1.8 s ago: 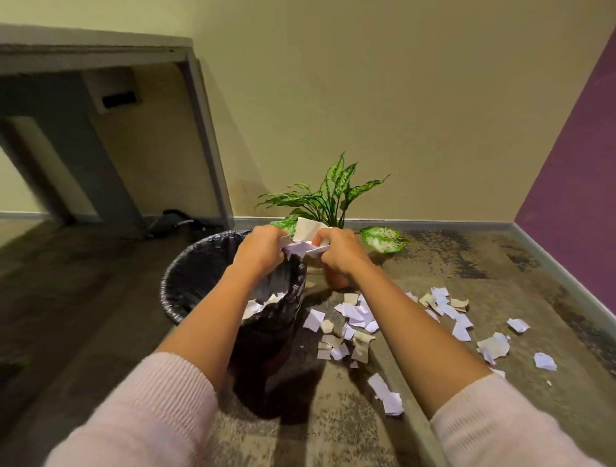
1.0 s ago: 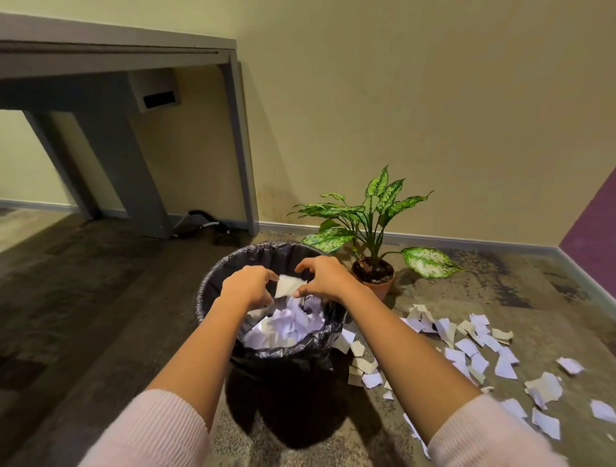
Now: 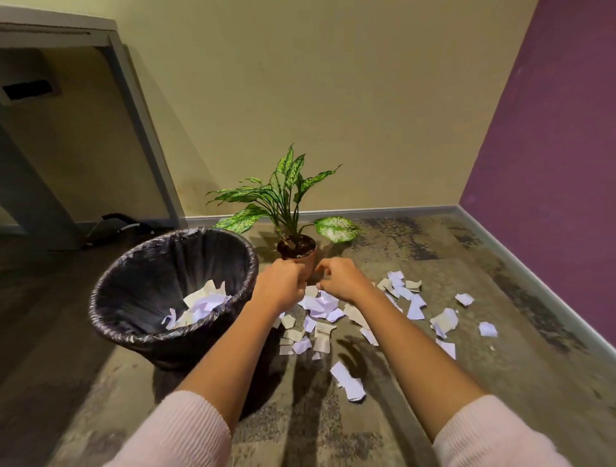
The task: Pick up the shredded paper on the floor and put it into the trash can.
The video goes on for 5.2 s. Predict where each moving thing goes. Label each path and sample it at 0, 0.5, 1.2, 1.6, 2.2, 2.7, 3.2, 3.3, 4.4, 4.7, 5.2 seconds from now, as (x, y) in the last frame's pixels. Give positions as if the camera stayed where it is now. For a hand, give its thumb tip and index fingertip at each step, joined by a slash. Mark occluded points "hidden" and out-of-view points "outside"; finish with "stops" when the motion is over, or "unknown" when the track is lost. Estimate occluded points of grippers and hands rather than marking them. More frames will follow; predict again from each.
bunch of torn paper scraps: (314, 316) (314, 316) (309, 321) (308, 324) (325, 350) (340, 367) (343, 317) (333, 302) (205, 303) stops
left hand: (303, 287)/(305, 279) (308, 371)/(296, 322) (305, 361)/(294, 302) (302, 357)/(304, 307) (322, 374)/(320, 338) (322, 361)/(326, 349) (306, 320)/(317, 319) (301, 308)/(312, 307) (179, 268)/(189, 260) (196, 258)/(203, 250) (300, 270)/(302, 252)
right hand: (320, 288)/(317, 276) (329, 341)/(326, 325) (301, 312)/(306, 287) (311, 321)/(308, 303) (330, 374)/(322, 335) (356, 380)/(345, 358) (351, 320)/(339, 306) (341, 307)/(331, 299) (204, 280)/(200, 242) (219, 260)/(214, 231) (311, 275)/(310, 253)

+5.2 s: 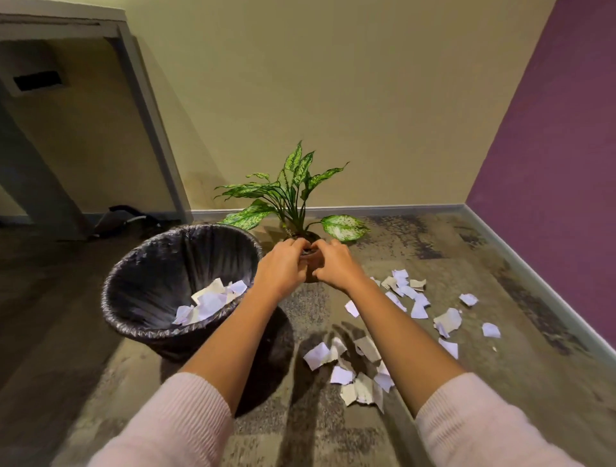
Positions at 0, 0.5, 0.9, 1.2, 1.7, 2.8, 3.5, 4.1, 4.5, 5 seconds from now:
bunch of torn paper scraps: (356, 370) (356, 370) (375, 370) (376, 367) (370, 368) (362, 331) (287, 236) (214, 251) (209, 299) (209, 299)
left hand: (308, 269)/(310, 251) (353, 399)/(342, 331) (372, 421)/(354, 340) (367, 395)/(364, 328) (367, 375)/(375, 352) (336, 327)/(338, 331) (247, 245)/(247, 247) (178, 264)/(183, 262) (180, 263)/(188, 250) (274, 247)/(278, 235)
right hand: (319, 274)/(317, 252) (378, 361)/(384, 326) (405, 388)/(414, 334) (398, 387)/(403, 331) (385, 384)/(382, 351) (390, 335)/(383, 319) (298, 242)/(294, 231) (220, 253)/(222, 234) (216, 257)/(218, 227) (294, 254)/(295, 237)

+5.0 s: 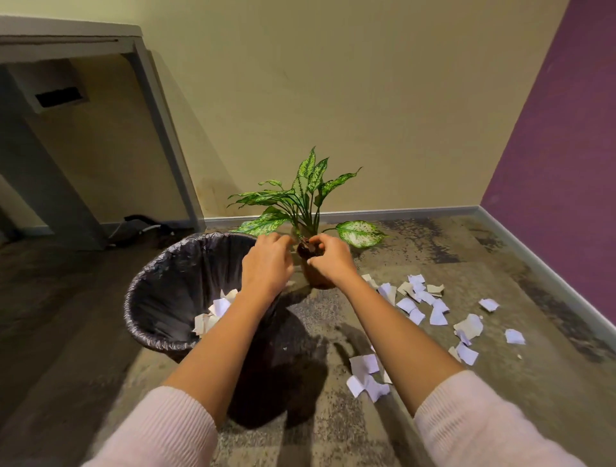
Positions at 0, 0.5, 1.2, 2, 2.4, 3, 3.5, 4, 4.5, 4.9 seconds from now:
left hand: (293, 255)/(296, 243) (342, 326)/(345, 308) (318, 363)/(296, 341) (393, 392)/(383, 354) (379, 408)/(369, 377) (395, 380)/(400, 371) (413, 412)/(405, 375) (415, 387)/(409, 376) (412, 394)/(392, 360) (398, 389)/(386, 363)
right hand: (312, 262)/(312, 245) (379, 320)/(372, 302) (361, 371)/(362, 348) (421, 382)/(433, 352) (435, 431)/(468, 389) (430, 386)/(433, 369) (468, 402)/(512, 395) (470, 388)/(469, 368) (471, 414)/(519, 402) (505, 447)/(525, 411)

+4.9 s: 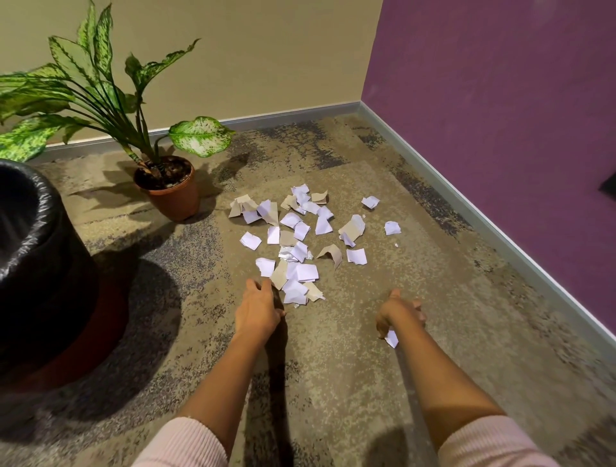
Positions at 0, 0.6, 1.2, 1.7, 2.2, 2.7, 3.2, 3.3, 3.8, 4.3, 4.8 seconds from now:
large bunch of torn paper scraps: (295, 236) (295, 236) (301, 231) (297, 230) (297, 232) (297, 231) (297, 246) (298, 249) (305, 283) (312, 280) (310, 276)
left hand: (282, 312)/(267, 288) (297, 299)/(278, 262) (285, 258)/(272, 226) (277, 253)/(256, 215) (259, 226)/(233, 199) (265, 230)/(267, 191) (275, 235)/(280, 210) (277, 240)/(282, 219) (293, 296)/(294, 263) (290, 333)/(279, 268) (301, 308)/(296, 249)
right hand: (384, 331)/(399, 293) (332, 260)/(356, 241) (334, 230)/(351, 221) (347, 234)/(348, 217) (358, 211)/(363, 196) (317, 209)/(314, 189) (288, 225)/(277, 216) (291, 230)/(279, 224) (306, 279)/(291, 270) (335, 309)/(337, 249) (318, 303)/(303, 245)

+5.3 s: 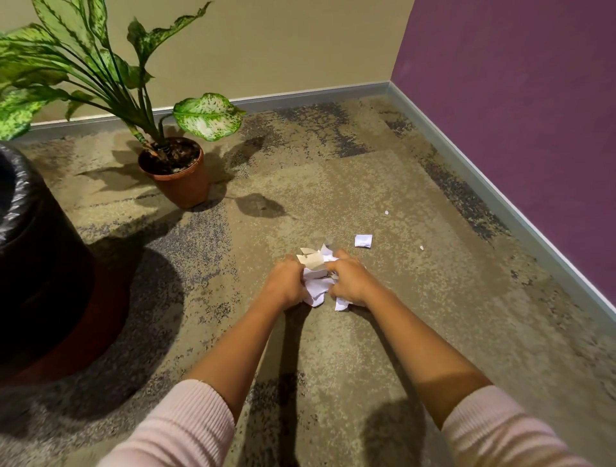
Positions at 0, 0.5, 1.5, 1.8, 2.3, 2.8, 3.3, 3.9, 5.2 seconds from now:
large bunch of torn paper scraps: (319, 275) (305, 262) outside outside outside stops
small bunch of torn paper scraps: hidden (305, 292) (305, 292) (305, 292) (305, 292) (305, 292) (305, 292) (305, 292) (304, 274)
left hand: (308, 301)/(303, 281) (265, 282)/(272, 275) outside outside outside outside (100, 173)/(106, 151) (286, 294)/(277, 249) (295, 290)/(294, 282)
right hand: (335, 292)/(320, 278) (331, 274)/(325, 265) outside outside outside outside (118, 177)/(145, 145) (323, 274)/(324, 246) (302, 282)/(295, 257)

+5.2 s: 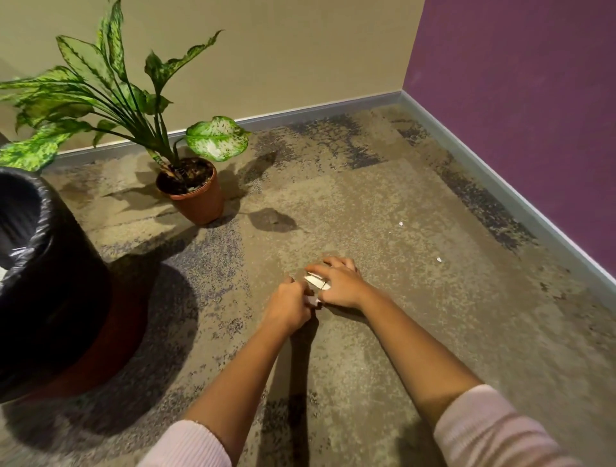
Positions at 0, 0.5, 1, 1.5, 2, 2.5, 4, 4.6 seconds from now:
small bunch of torn paper scraps: (316, 289) (316, 310) (270, 276) (89, 200) outside outside hidden hidden
left hand: (306, 306)/(305, 297) (278, 312)/(285, 312) (223, 283)/(228, 285) (62, 213)/(63, 220) outside outside (264, 330)/(264, 319) (293, 313)/(289, 309)
right hand: (314, 298)/(307, 272) (347, 316)/(332, 316) (310, 279)/(292, 278) (116, 219)/(100, 217) outside outside (340, 327)/(326, 316) (356, 321)/(343, 308)

